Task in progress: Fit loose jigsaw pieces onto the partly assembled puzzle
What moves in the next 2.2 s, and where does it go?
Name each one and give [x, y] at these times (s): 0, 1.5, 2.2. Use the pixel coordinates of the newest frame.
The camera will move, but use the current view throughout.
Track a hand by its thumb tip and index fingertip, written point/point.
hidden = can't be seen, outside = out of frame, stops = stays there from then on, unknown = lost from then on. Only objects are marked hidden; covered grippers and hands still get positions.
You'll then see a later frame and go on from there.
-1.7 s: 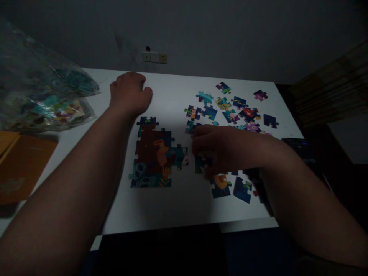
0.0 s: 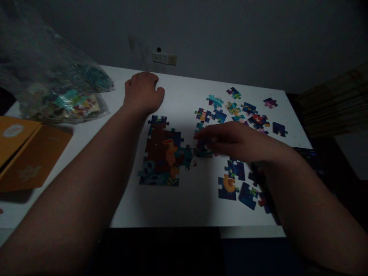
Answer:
right hand: [208, 147]/[193, 140] [245, 105]/[256, 125] unknown

